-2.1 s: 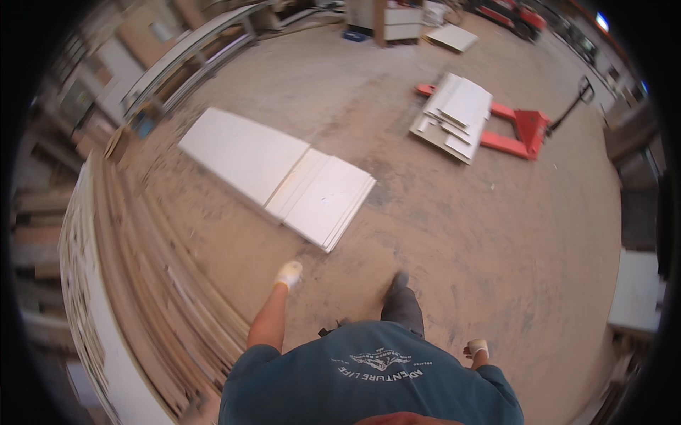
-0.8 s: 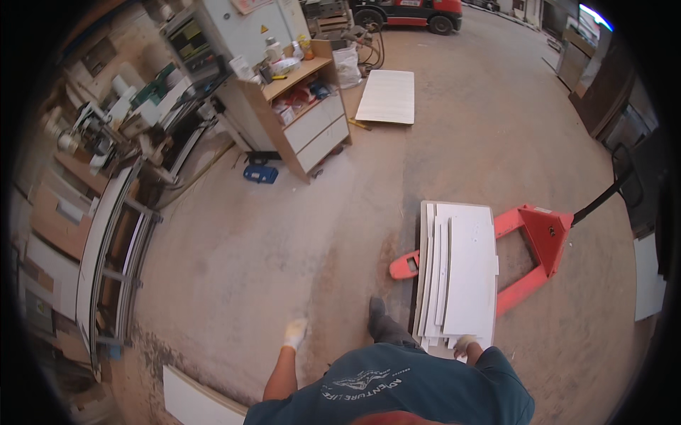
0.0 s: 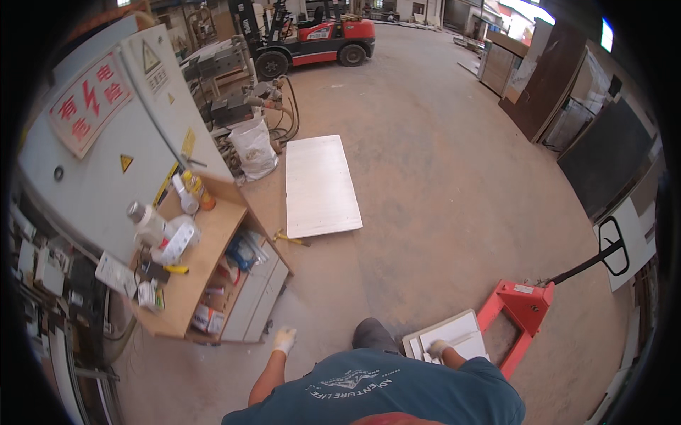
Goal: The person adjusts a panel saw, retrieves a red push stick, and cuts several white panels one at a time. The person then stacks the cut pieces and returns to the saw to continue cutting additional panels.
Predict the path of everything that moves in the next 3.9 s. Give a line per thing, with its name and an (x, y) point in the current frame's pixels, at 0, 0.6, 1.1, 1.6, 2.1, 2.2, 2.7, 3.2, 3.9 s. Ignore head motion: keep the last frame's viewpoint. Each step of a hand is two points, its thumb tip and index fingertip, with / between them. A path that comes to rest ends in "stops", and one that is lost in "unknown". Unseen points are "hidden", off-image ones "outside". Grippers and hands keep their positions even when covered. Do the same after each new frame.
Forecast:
left hand: (295, 330)/(292, 330) (257, 244)/(258, 253) (261, 195)/(258, 201) (187, 103)/(183, 107) (178, 100)/(178, 105) (179, 101)/(178, 106) (254, 147)/(250, 152) (423, 149)/(426, 151) (469, 133)/(468, 134)
right hand: (426, 353)/(432, 353) (360, 162)/(360, 166) (305, 136)/(307, 139) (259, 127)/(259, 129) (266, 149)/(267, 151) (266, 149)/(268, 151) (264, 146)/(265, 149) (307, 138)/(301, 141) (472, 214)/(469, 216)

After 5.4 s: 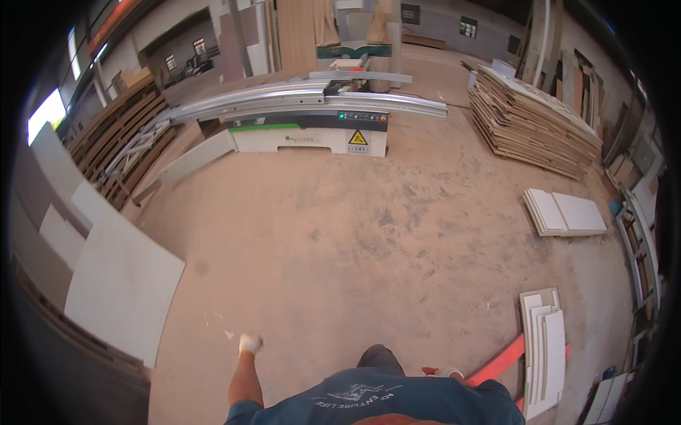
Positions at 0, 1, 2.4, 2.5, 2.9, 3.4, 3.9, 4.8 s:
red plastic push stick: (430, 371) (381, 102) (326, 95) (327, 95) (336, 96) (328, 91) (347, 89) (347, 89)
aluminium sliding saw table: (250, 102) (250, 102) (321, 88) (321, 87) (320, 85) (309, 88) (331, 86) (331, 86)
left hand: (264, 338)/(262, 343) (329, 151)/(325, 155) (353, 127)/(354, 132) (355, 129)/(355, 134) (337, 118)/(339, 120) (313, 100)/(313, 107) (315, 86)/(313, 90) (321, 74)/(316, 77)
right hand: (427, 371)/(433, 375) (368, 119)/(371, 119) (338, 97)/(337, 98) (340, 97)/(339, 98) (351, 95)/(352, 96) (343, 93)/(342, 91) (346, 74)/(345, 74) (412, 78)/(413, 79)

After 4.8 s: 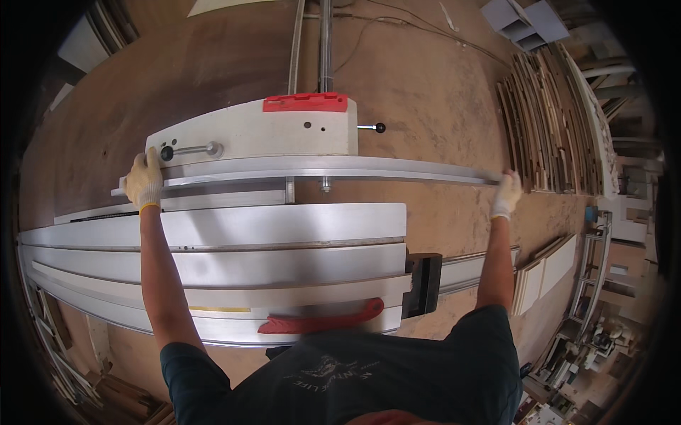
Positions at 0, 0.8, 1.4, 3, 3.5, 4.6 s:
aluminium rip fence with white base: (303, 167) (262, 170) (224, 162) (292, 138) stops
long white wood strip: (229, 295) (229, 295) (229, 295) (202, 274) (305, 240) (221, 248)
left hand: (152, 149)/(146, 156) (149, 155)/(148, 158) (155, 148)/(155, 155) (314, 334)/(312, 330) (338, 293)/(338, 287) (362, 283)/(363, 277)
right hand: (507, 175)/(505, 169) (480, 157)/(476, 163) (272, 117)/(257, 95) (364, 292)/(362, 278) (384, 273)/(382, 258) (396, 271)/(393, 255)

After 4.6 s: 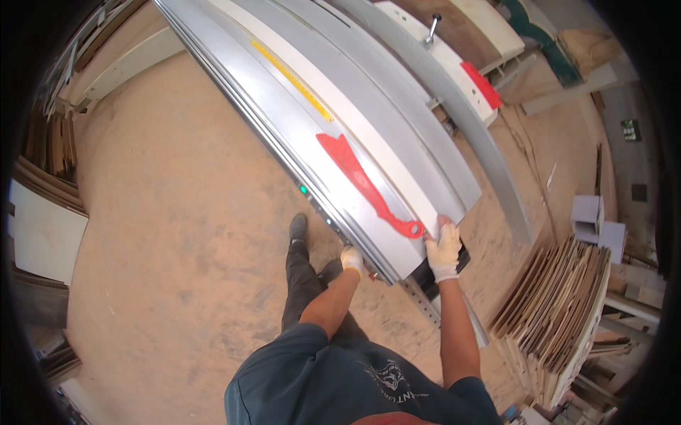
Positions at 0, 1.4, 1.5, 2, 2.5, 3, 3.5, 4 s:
left hand: (358, 248)/(362, 247) (300, 152)/(307, 154) (298, 205)/(301, 209) (362, 313)/(356, 308) (450, 372)/(448, 365) (496, 373)/(493, 370) (494, 373)/(492, 369) (518, 388)/(516, 385)
right hand: (427, 235)/(440, 217) (460, 244)/(469, 230) (474, 266)/(482, 258) (371, 391)/(373, 383) (400, 401)/(396, 399) (412, 415)/(410, 414) (488, 409)/(487, 407) (456, 420)/(454, 420)

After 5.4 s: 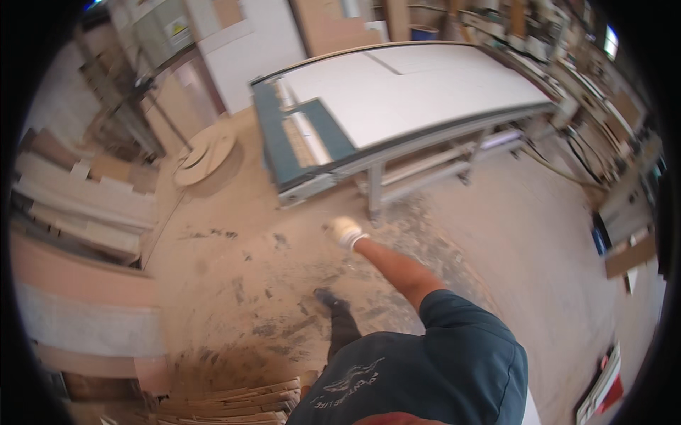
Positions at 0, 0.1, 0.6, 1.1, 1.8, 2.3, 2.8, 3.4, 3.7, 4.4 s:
short white labelled strip: (310, 138) (310, 138) (301, 129) (276, 85) (220, 156) (369, 350) outside outside hidden outside
short white labelled strip: (285, 93) (285, 93) (285, 93) (276, 85) (223, 158) (372, 346) outside outside hidden outside
left hand: (312, 371)/(312, 370) (305, 362)/(304, 361) (241, 282)/(245, 283) (262, 271)/(265, 275) (300, 279)/(311, 283) (370, 319)/(364, 313) (413, 407)/(407, 404) (464, 389)/(460, 384) outside outside
right hand: (329, 230)/(329, 228) (316, 196)/(316, 194) (321, 163)/(328, 155) (283, 107)/(292, 104) (246, 178)/(249, 176) (350, 316)/(351, 317) (395, 401)/(387, 405) outside outside outside

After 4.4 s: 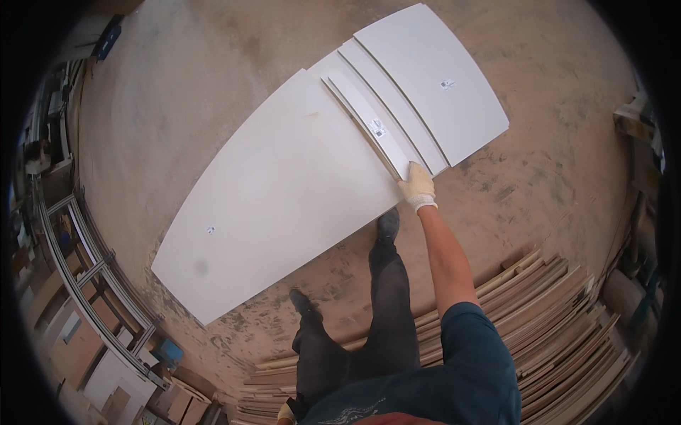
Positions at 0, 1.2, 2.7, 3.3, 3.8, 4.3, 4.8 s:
short white labelled strip: (375, 127) (421, 215) hidden hidden hidden hidden hidden
short white labelled strip: (366, 130) (399, 224) hidden hidden hidden hidden hidden
left hand: (300, 397)/(301, 395) (238, 290)/(233, 293) (252, 385)/(256, 382) (213, 394)/(216, 391) (265, 417)/(266, 414) outside outside
right hand: (399, 179)/(411, 164) (330, 379)/(339, 369) (175, 355)/(175, 350) (185, 380)/(186, 378) (210, 392)/(208, 389) outside outside

